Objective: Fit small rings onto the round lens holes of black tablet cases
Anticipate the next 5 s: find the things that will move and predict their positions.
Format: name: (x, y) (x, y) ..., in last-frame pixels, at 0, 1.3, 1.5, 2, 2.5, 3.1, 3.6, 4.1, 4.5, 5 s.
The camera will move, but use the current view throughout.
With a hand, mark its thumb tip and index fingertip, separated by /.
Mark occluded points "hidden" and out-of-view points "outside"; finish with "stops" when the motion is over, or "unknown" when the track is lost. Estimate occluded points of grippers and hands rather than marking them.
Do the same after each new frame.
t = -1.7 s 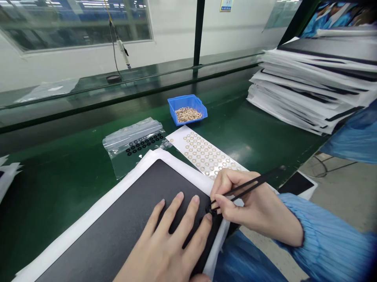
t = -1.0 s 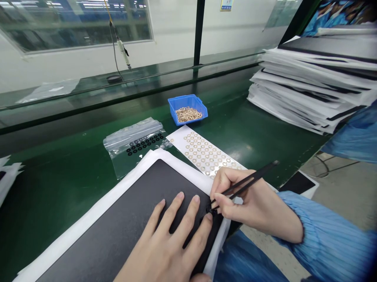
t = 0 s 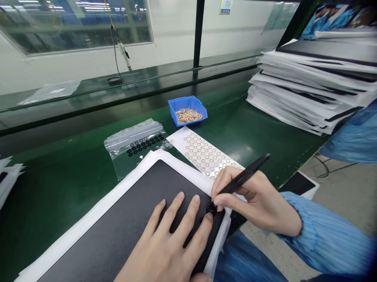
black tweezers: (242, 179) (163, 129) (163, 118) (159, 146) (150, 141) (173, 92) (161, 81) (209, 116) (231, 132) (197, 122)
black tablet case: (131, 235) (131, 235) (131, 235) (131, 235) (159, 232) outside hidden hidden hidden hidden
white foam sheet: (112, 200) (112, 200) (112, 200) (112, 200) (182, 160) (122, 186) outside hidden hidden hidden
small black lens ring: (211, 208) (210, 210) (210, 210) (210, 210) (188, 195) hidden hidden hidden hidden hidden
right hand: (214, 199)/(216, 200) (158, 137)/(164, 136) (155, 126)/(161, 132) (150, 156)/(167, 160) (136, 171)/(131, 157) (155, 72)/(162, 102) (144, 95)/(161, 108) unknown

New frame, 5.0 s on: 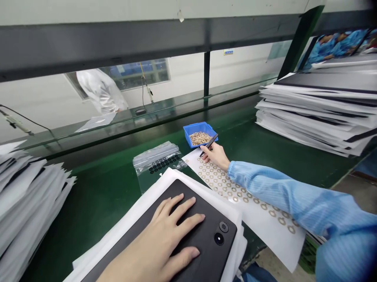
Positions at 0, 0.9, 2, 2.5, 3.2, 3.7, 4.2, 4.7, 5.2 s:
black tweezers: (209, 144) (216, 150) (234, 186) (234, 186) (234, 187) (252, 197) (253, 199) (260, 205) (220, 117)
small tan adhesive ring: hidden hidden (226, 225) (226, 225) (226, 225) (227, 223) (226, 224) (229, 224) (206, 136)
left hand: (196, 249)/(206, 218) (181, 237)/(198, 216) (215, 262)/(231, 236) (213, 261)/(230, 238) (213, 261)/(231, 235) (218, 262)/(225, 225) (222, 265)/(224, 226) (220, 270)/(222, 228) (227, 275)/(218, 225)
right hand: (200, 147)/(204, 149) (203, 154)/(209, 159) (219, 194)/(226, 199) (219, 195)/(225, 199) (219, 196)/(226, 200) (230, 208)/(232, 212) (232, 210)/(234, 213) (236, 219)/(238, 221) (208, 125)/(211, 127)

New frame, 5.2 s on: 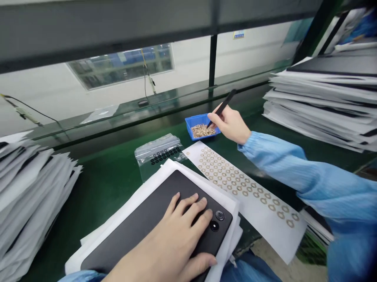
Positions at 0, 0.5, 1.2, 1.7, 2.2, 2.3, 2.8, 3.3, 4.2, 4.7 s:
black tweezers: (222, 107) (191, 118) (152, 158) (149, 159) (147, 160) (147, 160) (194, 169) (226, 193) (223, 200) (262, 188)
left hand: (219, 260)/(214, 215) (195, 225)/(191, 186) (168, 181)/(164, 175) (158, 187)/(165, 178) (158, 186)/(167, 178) (159, 183)/(165, 177) (167, 183)/(164, 168) (204, 245)/(215, 215) (202, 239)/(217, 213) (208, 248)/(224, 219)
right hand: (209, 117)/(212, 119) (189, 124)/(190, 127) (150, 161)/(149, 158) (152, 163)/(152, 163) (152, 163)/(153, 162) (152, 162)/(153, 162) (195, 185)/(194, 186) (219, 212)/(223, 216) (221, 211)/(227, 215) (246, 176)/(237, 206)

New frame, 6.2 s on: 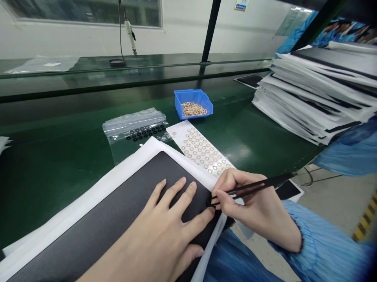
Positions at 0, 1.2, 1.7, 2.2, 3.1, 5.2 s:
black tweezers: (252, 188) (246, 177) (225, 109) (168, 120) (175, 139) (237, 140)
black tablet case: (127, 227) (127, 227) (127, 227) (127, 227) (150, 227) hidden
white foam sheet: (103, 192) (103, 192) (103, 192) (103, 192) (198, 171) hidden
left hand: (193, 241)/(215, 210) (192, 240)/(214, 211) (200, 246)/(219, 218) (210, 245)/(217, 217) (148, 154)/(142, 161) unknown
right hand: (216, 195)/(226, 202) (214, 194)/(217, 198) (194, 127)/(201, 132) (158, 132)/(163, 131) (172, 153)/(184, 156) (227, 125)/(223, 147)

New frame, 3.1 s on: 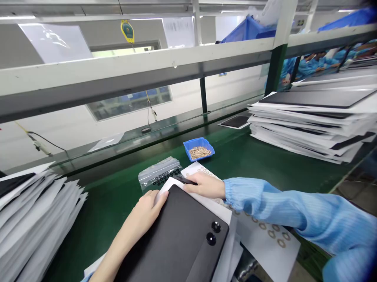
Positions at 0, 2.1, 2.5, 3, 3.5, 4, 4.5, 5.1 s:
black tweezers: (184, 179) (232, 173) (210, 168) (208, 157) (209, 156) (228, 193) stops
black tablet case: (171, 243) (49, 175) stops
white foam sheet: (206, 204) (50, 181) stops
small tan adhesive ring: hidden hidden hidden hidden (198, 170) (216, 221) stops
right hand: (184, 190)/(192, 191) (221, 163)/(224, 181) (201, 169)/(206, 169) (200, 159)/(202, 158) (200, 159)/(203, 162) (215, 197)/(222, 200) (215, 198)/(222, 202) (215, 201)/(221, 203)

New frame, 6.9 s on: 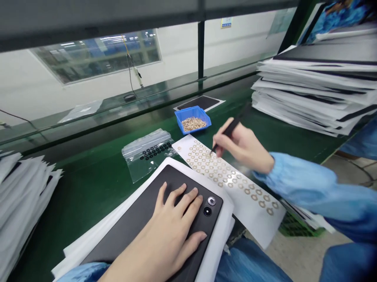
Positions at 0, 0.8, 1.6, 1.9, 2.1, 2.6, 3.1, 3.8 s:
black tweezers: (232, 128) (186, 103) (145, 145) (143, 149) (143, 150) (144, 149) (142, 150) (206, 161)
left hand: (204, 234)/(204, 201) (207, 237)/(206, 200) (209, 241)/(205, 202) (208, 237)/(205, 200) (208, 238)/(204, 201) (208, 239)/(205, 201) (208, 240)/(204, 201) (205, 229)/(206, 199)
right hand: (212, 137)/(218, 139) (191, 111)/(189, 111) (143, 151)/(144, 148) (142, 154)/(140, 151) (142, 155)/(140, 151) (142, 155)/(140, 151) (141, 154)/(139, 151) (194, 181)/(198, 183)

